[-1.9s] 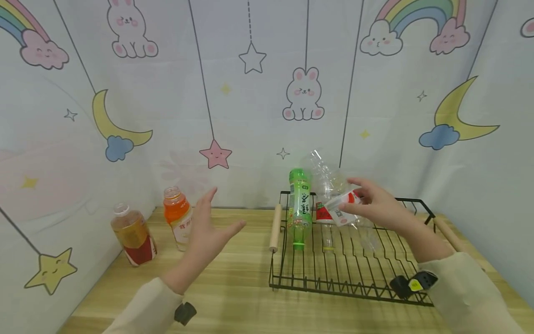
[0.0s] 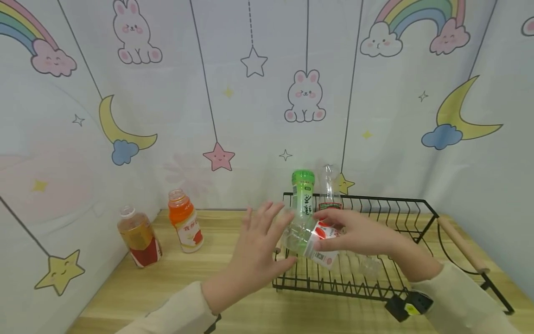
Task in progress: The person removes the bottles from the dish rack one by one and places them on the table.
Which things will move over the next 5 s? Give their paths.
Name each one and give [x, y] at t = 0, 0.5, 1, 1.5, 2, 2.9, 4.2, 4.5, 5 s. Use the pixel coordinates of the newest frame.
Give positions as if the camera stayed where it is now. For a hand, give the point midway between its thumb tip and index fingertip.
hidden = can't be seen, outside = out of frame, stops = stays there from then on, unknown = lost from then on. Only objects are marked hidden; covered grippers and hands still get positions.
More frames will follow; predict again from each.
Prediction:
clear bottle with white and red label: [315, 242] [310, 249] [309, 253] [308, 253] [304, 240] [286, 228] [251, 194] [247, 193] [237, 191]
left hand: [291, 234] [297, 243] [300, 247] [299, 247] [295, 238] [275, 226] [246, 199] [241, 197] [234, 194]
right hand: [308, 229] [301, 236] [301, 238] [300, 237] [299, 229] [321, 193] [338, 175] [339, 174] [341, 180]

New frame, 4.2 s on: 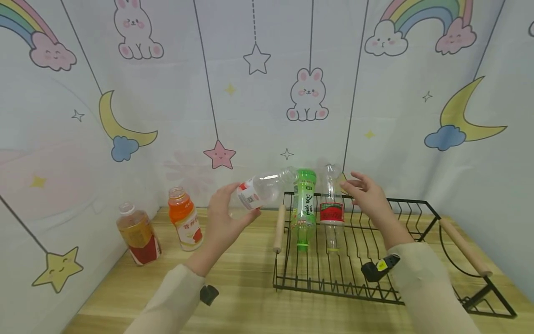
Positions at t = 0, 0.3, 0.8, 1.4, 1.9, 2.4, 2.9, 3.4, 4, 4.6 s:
clear bottle with white and red label: [252, 193] [248, 192] [238, 190] [231, 190] [225, 196] [222, 204] [221, 208] stops
left hand: [247, 198] [242, 196] [235, 193] [228, 193] [223, 198] [217, 204] [218, 209] [217, 211] stops
right hand: [340, 175] [342, 175] [343, 180] [339, 188] [336, 194] [332, 199] [330, 202] stops

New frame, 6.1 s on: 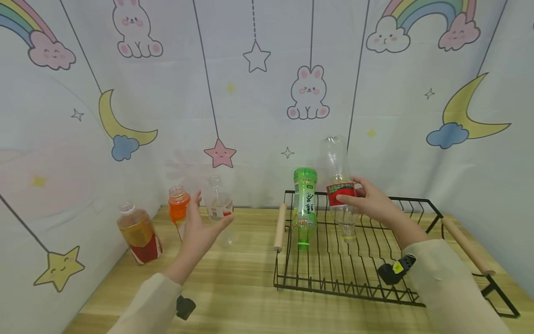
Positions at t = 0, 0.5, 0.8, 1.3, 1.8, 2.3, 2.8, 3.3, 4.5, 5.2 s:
clear bottle with red label and yellow neck ring: [340, 190] [339, 195] [331, 204] [319, 223] [314, 239] [309, 255] [305, 263] [301, 267] [291, 257] [269, 244]
left hand: [213, 201] [233, 206] [245, 214] [261, 226] [277, 239] [286, 252] [288, 257] [287, 260] [275, 249] [252, 241]
right hand: [337, 184] [336, 188] [329, 197] [316, 215] [309, 232] [302, 245] [298, 254] [295, 257] [295, 238] [303, 205]

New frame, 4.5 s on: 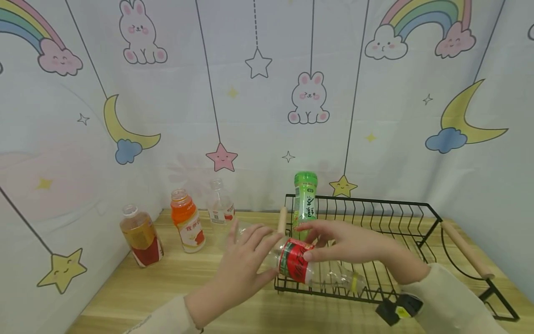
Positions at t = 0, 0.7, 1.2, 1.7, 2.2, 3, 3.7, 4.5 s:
clear bottle with red label and yellow neck ring: [291, 259] [270, 245] [249, 238] [223, 228] [199, 229] [172, 235] [166, 238] [162, 241]
left hand: [276, 251] [253, 243] [241, 239] [221, 231] [200, 230] [175, 236] [167, 240] [162, 243]
right hand: [295, 240] [303, 208] [309, 189] [311, 187] [314, 185] [311, 191] [310, 199] [305, 209]

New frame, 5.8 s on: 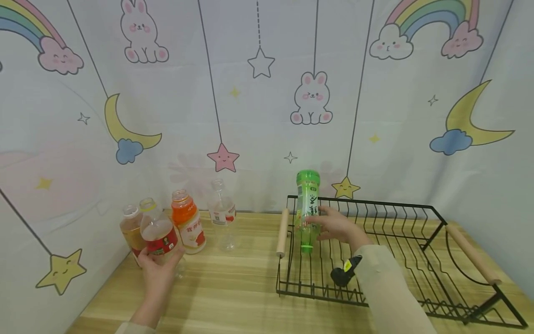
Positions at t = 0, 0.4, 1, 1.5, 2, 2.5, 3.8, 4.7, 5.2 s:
green tea bottle: [308, 211] [309, 203] [314, 196] [307, 199] [302, 208] [301, 221] [300, 260] [301, 272] [299, 267]
left hand: [162, 244] [156, 237] [149, 221] [159, 201] [198, 207] [228, 214] [285, 256] [289, 266] [283, 259]
right hand: [305, 211] [307, 203] [314, 194] [310, 198] [305, 208] [306, 222] [302, 254] [302, 265] [304, 251]

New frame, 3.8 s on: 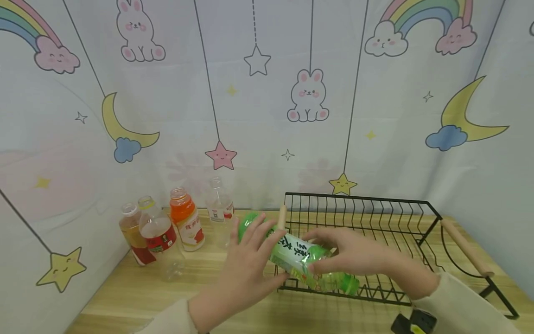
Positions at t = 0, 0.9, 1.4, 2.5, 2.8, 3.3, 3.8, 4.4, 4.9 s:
green tea bottle: [296, 255] [297, 267] [295, 262] [241, 229] [232, 224] [221, 225] [212, 228] [208, 233] [208, 235]
left hand: [282, 251] [286, 262] [280, 255] [239, 227] [232, 225] [221, 225] [213, 227] [209, 231] [206, 233]
right hand: [299, 249] [299, 260] [301, 247] [326, 241] [327, 253] [324, 268] [322, 276] stops

